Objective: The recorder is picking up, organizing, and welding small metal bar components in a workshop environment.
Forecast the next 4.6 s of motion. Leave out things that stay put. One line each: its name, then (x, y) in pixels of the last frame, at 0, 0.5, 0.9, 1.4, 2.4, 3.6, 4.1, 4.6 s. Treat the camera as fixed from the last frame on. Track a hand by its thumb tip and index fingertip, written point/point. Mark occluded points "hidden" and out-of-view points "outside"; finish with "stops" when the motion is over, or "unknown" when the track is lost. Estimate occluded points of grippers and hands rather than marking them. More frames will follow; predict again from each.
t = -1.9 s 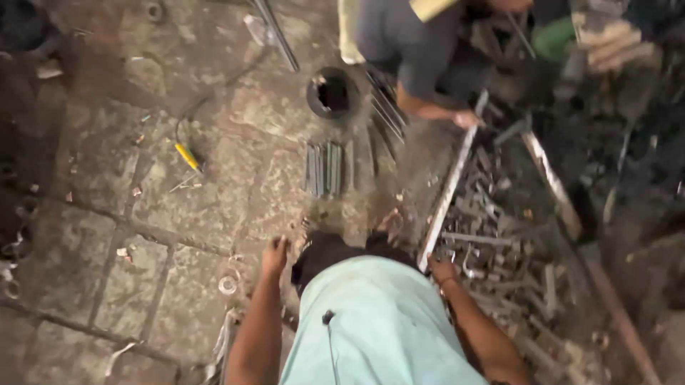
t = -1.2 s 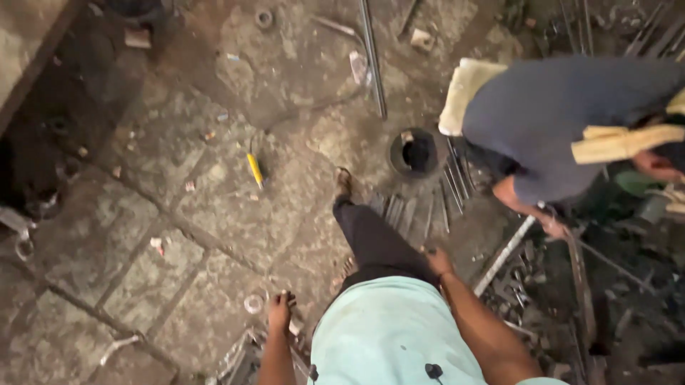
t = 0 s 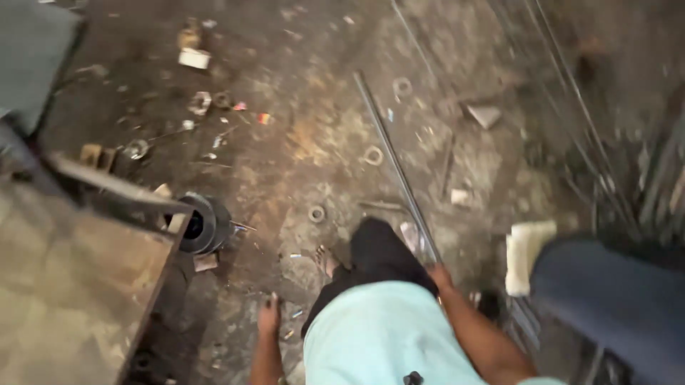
left hand: (277, 289)/(278, 298) (261, 136)/(260, 145) (313, 69)/(312, 68) (367, 23)/(362, 26) (320, 9)/(317, 19) (383, 51)/(379, 48) (401, 155)/(402, 148) (421, 221)/(422, 214)
right hand: (421, 269)/(424, 274) (390, 182)/(398, 189) (384, 175)/(388, 181) (381, 157)/(378, 162) (420, 96)/(425, 103) (354, 161)/(349, 169) (347, 259)/(343, 266) (339, 334)/(334, 341)

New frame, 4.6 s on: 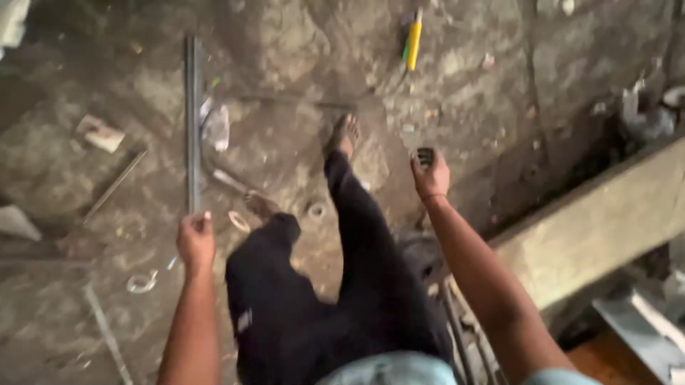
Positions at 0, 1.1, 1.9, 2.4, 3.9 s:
yellow welding electrode holder with cable: (413, 44) outside outside outside outside
left hand: (210, 213)/(202, 216) (257, 92)/(249, 87) outside outside (337, 97)/(341, 96)
right hand: (412, 156)/(423, 151) outside outside unknown

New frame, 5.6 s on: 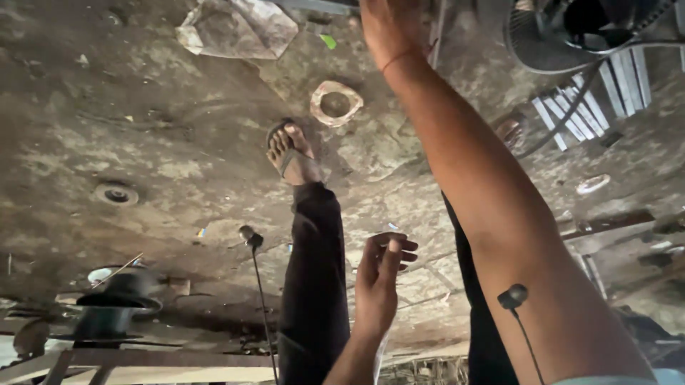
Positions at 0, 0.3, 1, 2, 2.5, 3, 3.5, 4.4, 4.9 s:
yellow welding electrode holder with cable: (573, 107) (573, 107) (573, 107) (573, 107) outside outside outside outside outside
pair of long square steel tubes: (316, 4) outside outside (263, 11) stops
left hand: (393, 245)/(400, 239) (393, 242)/(402, 238) (399, 237)/(408, 233) (543, 298)/(532, 286) (626, 264)/(613, 254) (603, 241)/(587, 232) (550, 248)/(542, 236) (630, 246)/(612, 236) (643, 251)/(624, 242)
right hand: outside (367, 2)/outside (427, 34)/(429, 10) outside outside outside outside outside outside

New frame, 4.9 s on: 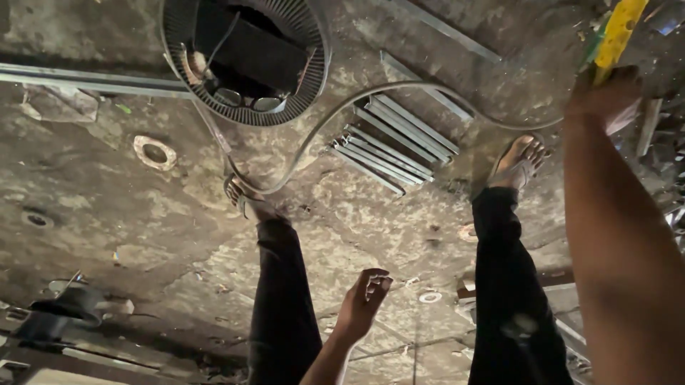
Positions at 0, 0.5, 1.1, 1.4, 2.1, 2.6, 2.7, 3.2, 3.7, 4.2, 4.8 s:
round black spool stand with grille top: (246, 51) (246, 51) (247, 56) (251, 31) (85, 212) (132, 221) (135, 217) (155, 224) stops
left hand: (387, 283)/(384, 275) (386, 289)/(383, 279) (350, 291)/(356, 281) (340, 293)/(347, 283) (295, 317)/(300, 294) (257, 274)/(268, 258) (242, 261)/(255, 246) (65, 350)/(84, 338) outside outside (22, 103)/outside
right hand: (592, 71)/(610, 73) (524, 94)/(554, 70) outside outside (138, 156)/(168, 133) (152, 180)/(169, 171) (157, 180)/(174, 170) (29, 194)/(22, 163) outside (61, 233)/(65, 230) (248, 123)/(260, 114)

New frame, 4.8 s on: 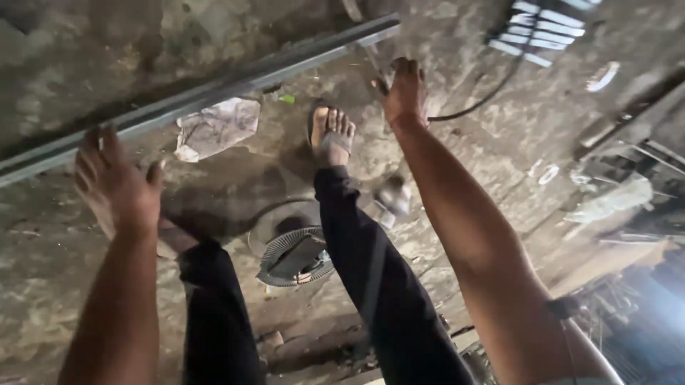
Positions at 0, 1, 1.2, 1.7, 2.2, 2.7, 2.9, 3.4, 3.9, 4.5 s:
pair of long square steel tubes: (182, 105) (149, 102) (176, 86) (34, 127) (34, 127) (34, 127) (34, 127) (34, 127) (34, 127) (25, 119)
left hand: (162, 166)/(105, 133) (177, 91)/(175, 84) (197, 108)/(180, 81) (147, 379)/(128, 358) outside outside outside outside outside outside
right hand: (383, 79)/(398, 61) (452, 39)/(455, 37) (408, 56)/(419, 52) (103, 215)/(73, 186) outside outside outside outside outside outside

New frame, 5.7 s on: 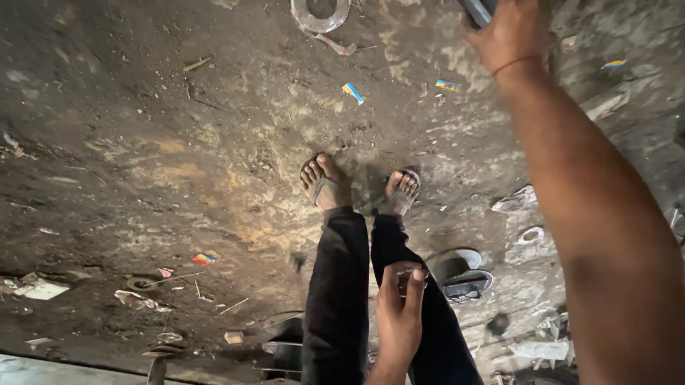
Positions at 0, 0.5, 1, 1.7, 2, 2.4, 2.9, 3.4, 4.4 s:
pair of long square steel tubes: (478, 11) hidden hidden (525, 80) (528, 71) stops
left hand: (418, 270)/(416, 271) (411, 278)/(412, 273) (412, 271)/(414, 270) (421, 268)/(421, 270) (423, 271)/(420, 271) (419, 317)/(413, 311) outside outside outside

